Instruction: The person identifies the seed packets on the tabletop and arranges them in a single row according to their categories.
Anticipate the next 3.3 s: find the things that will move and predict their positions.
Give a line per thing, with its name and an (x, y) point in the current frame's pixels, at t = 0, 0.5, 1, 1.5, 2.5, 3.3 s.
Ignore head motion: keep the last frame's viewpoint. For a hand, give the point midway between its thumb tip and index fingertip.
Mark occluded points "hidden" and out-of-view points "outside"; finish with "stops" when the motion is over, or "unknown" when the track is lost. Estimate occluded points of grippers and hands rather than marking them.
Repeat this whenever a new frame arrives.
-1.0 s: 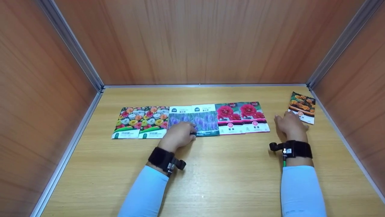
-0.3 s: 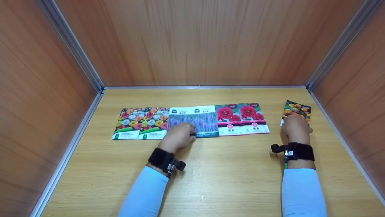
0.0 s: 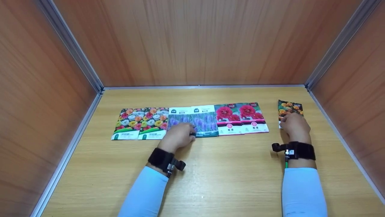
orange marigold seed packet: (291, 115) (276, 114) (274, 115) stops
right hand: (279, 123) (271, 122) (267, 123) (265, 123) (264, 121) (263, 120)

